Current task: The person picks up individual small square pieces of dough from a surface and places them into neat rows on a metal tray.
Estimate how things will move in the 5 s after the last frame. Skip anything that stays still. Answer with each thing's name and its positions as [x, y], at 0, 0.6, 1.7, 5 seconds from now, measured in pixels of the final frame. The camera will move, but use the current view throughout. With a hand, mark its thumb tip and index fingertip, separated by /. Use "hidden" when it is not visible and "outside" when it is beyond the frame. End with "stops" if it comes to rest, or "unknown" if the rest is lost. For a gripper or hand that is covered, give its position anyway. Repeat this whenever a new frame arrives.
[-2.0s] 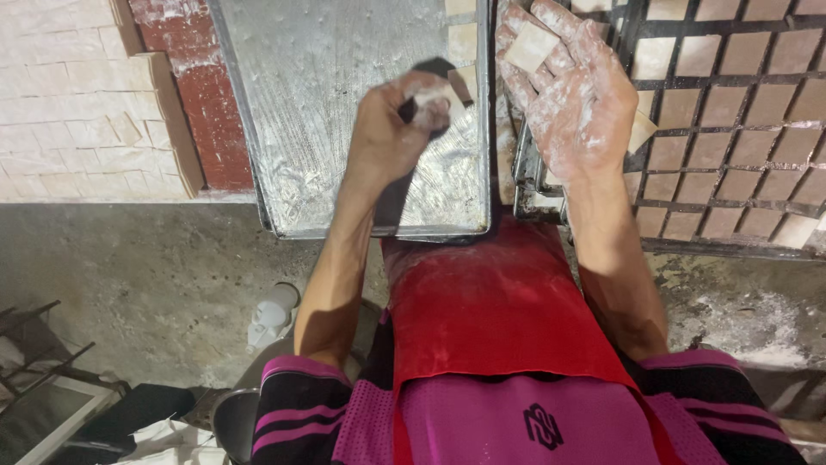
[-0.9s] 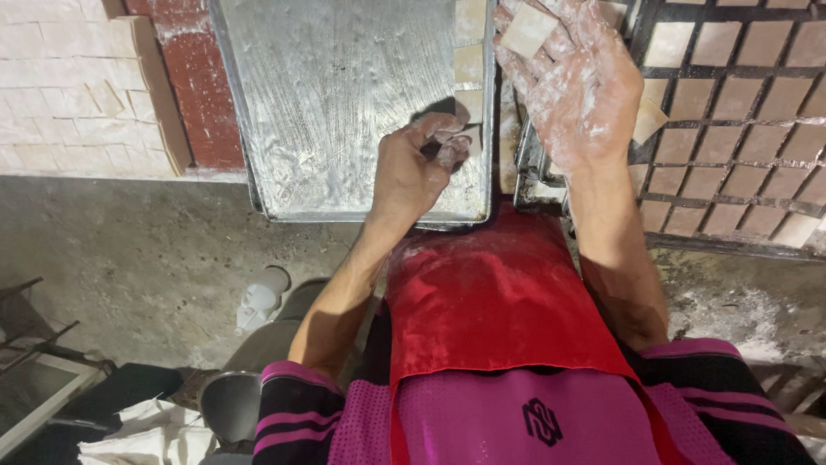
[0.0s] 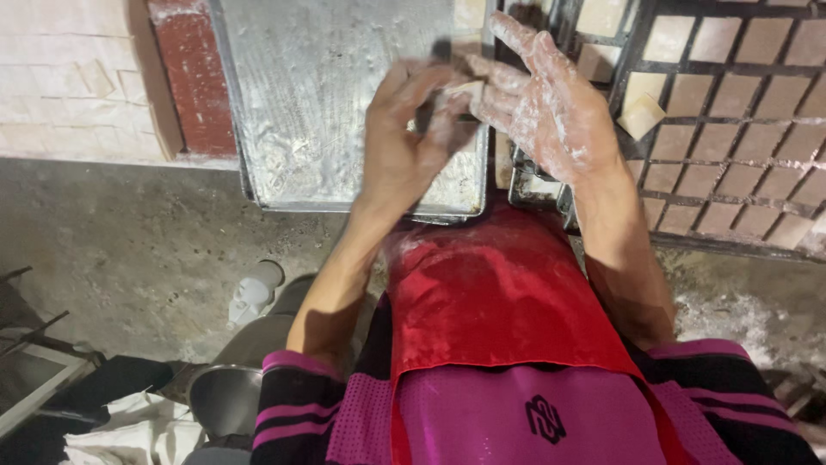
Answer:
thin stack of dough squares: [470, 94] [464, 175] [596, 184] [596, 184]
left hand: [463, 103]/[465, 75] [451, 173]/[461, 157] [180, 88]/[164, 76] outside
right hand: [552, 42]/[496, 21] [592, 33]/[539, 8] [234, 98]/[197, 49] [545, 50]/[518, 40]

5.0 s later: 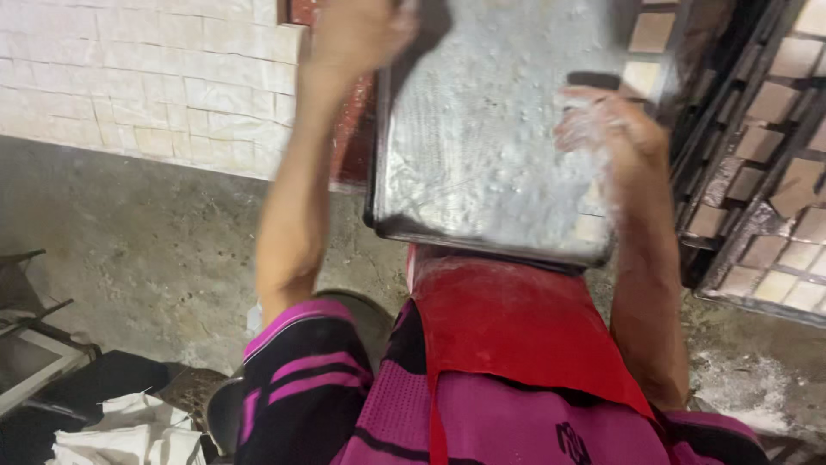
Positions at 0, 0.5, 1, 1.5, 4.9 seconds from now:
stack of dough squares: hidden hidden [386, 37] [508, 71] [568, 111]
left hand: [410, 1]/outside [347, 53]/[349, 52] [392, 60]/[392, 24] [517, 108]/[489, 39] unknown
right hand: [595, 118]/[570, 107] [347, 166]/[343, 110] [381, 173]/[370, 120] [561, 41]/[506, 24] [607, 87]/[564, 63]

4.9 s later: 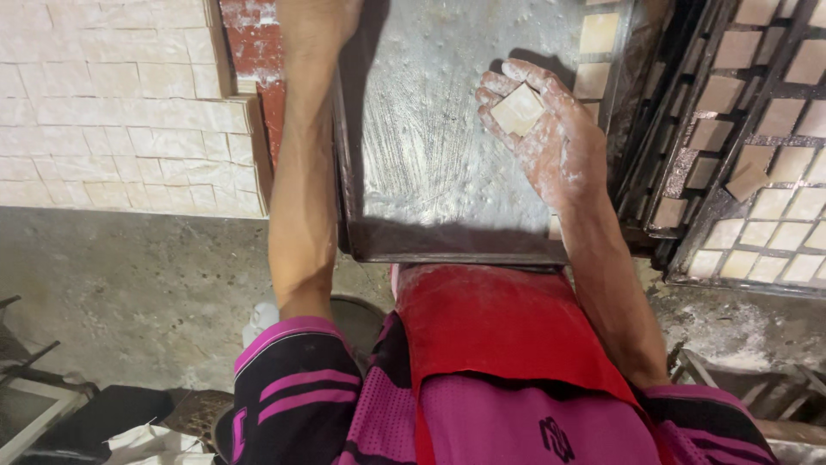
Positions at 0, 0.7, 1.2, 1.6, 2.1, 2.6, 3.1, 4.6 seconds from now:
stack of dough squares: [519, 111] [513, 112] [513, 100] [495, 34] [486, 0] [464, 4] [435, 9] hidden
right hand: [553, 85]/[510, 63] [547, 85]/[506, 66] [602, 61]/[540, 26] [597, 68]/[554, 41] [598, 81]/[561, 58] [581, 83]/[548, 58] [573, 89]/[543, 64] [506, 134]/[481, 118]

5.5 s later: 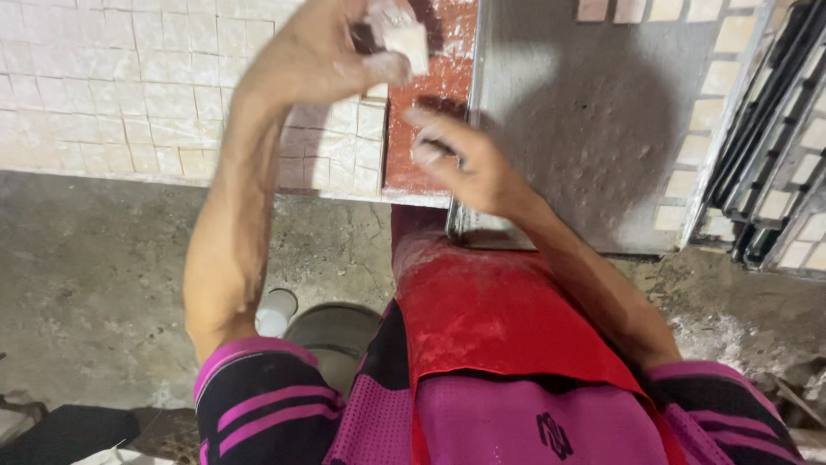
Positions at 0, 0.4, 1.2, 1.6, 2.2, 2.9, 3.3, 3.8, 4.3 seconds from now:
stack of dough squares: [405, 48] [498, 75] [518, 80] [525, 77] [538, 84] [620, 104] [596, 99] [572, 100] [520, 96]
small bunch of dough squares: hidden hidden outside hidden hidden [513, 14] [480, 22] [456, 23] hidden
left hand: [407, 76]/[414, 41] [505, 112]/[470, 39] outside unknown
right hand: [430, 144]/[417, 102] [541, 47]/[487, 33] [566, 50]/[510, 38] [573, 50]/[519, 38] [584, 55]/[531, 43] [676, 92]/[620, 61] [650, 81]/[594, 53] [622, 83]/[570, 51] [603, 56]/[542, 34]

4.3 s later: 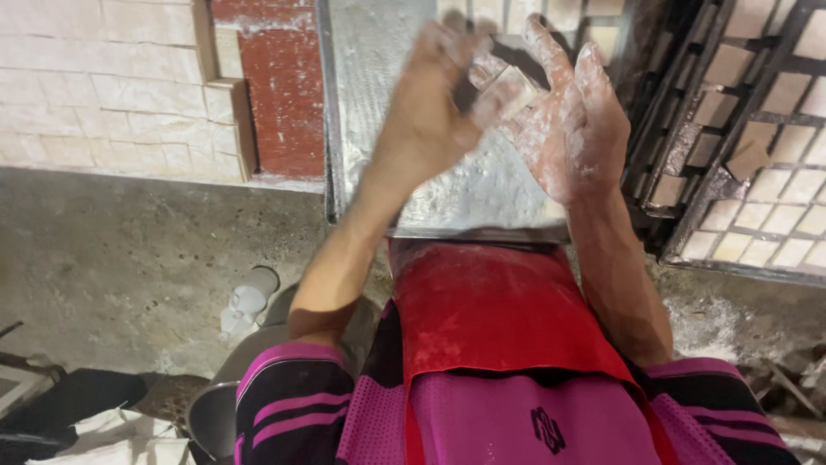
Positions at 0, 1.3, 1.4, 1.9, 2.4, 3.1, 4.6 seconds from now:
stack of dough squares: [511, 94] [380, 21] [360, 24] hidden hidden hidden hidden
left hand: [489, 87]/[477, 50] [374, 17]/[361, 19] [351, 14]/[348, 6] unknown
right hand: [595, 55]/[535, 28] [560, 69]/[505, 53] [560, 72]/[507, 58] [565, 80]/[512, 62] [678, 62]/[625, 59] [794, 92]/[757, 60] [351, 197]/[336, 136]

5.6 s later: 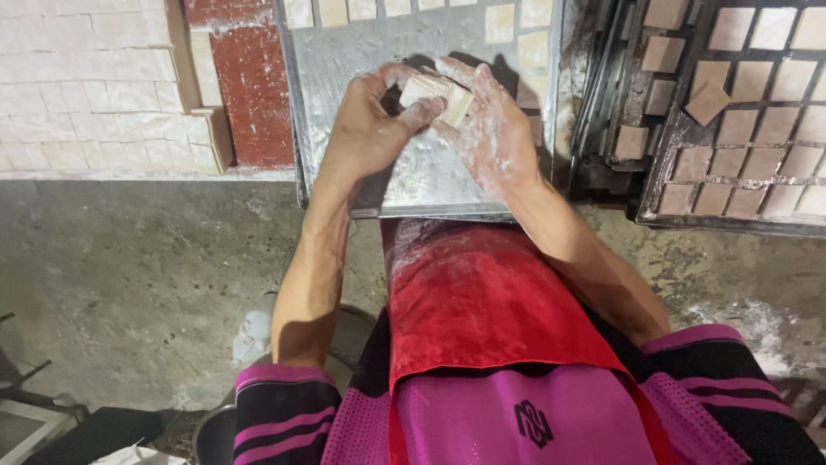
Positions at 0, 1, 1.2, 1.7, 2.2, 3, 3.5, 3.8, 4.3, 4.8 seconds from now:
stack of dough squares: [439, 98] [569, 94] [570, 93] [564, 94] [564, 89] [553, 88] [554, 85] [633, 69] [572, 89] [482, 109]
small bunch of dough squares: hidden [459, 25] [427, 27] [429, 36] [410, 43] [374, 55] [346, 59] [433, 70] hidden hidden
left hand: [440, 104]/[434, 89] [468, 28]/[455, 7] [441, 26]/[435, 12] [440, 42]/[417, 34] [417, 38]/[400, 30] [366, 54]/[357, 44] [338, 51]/[337, 47] [436, 67]/[446, 46] [507, 69]/[497, 43] [481, 111]/[479, 88]
right hand: [491, 73]/[444, 65] [621, 71]/[572, 48] [622, 69]/[572, 48] [614, 66]/[564, 48] [615, 63]/[566, 44] [597, 65]/[552, 44] [605, 59]/[557, 41] [703, 56]/[640, 21] [646, 50]/[580, 27] [674, 33]/[625, 4]

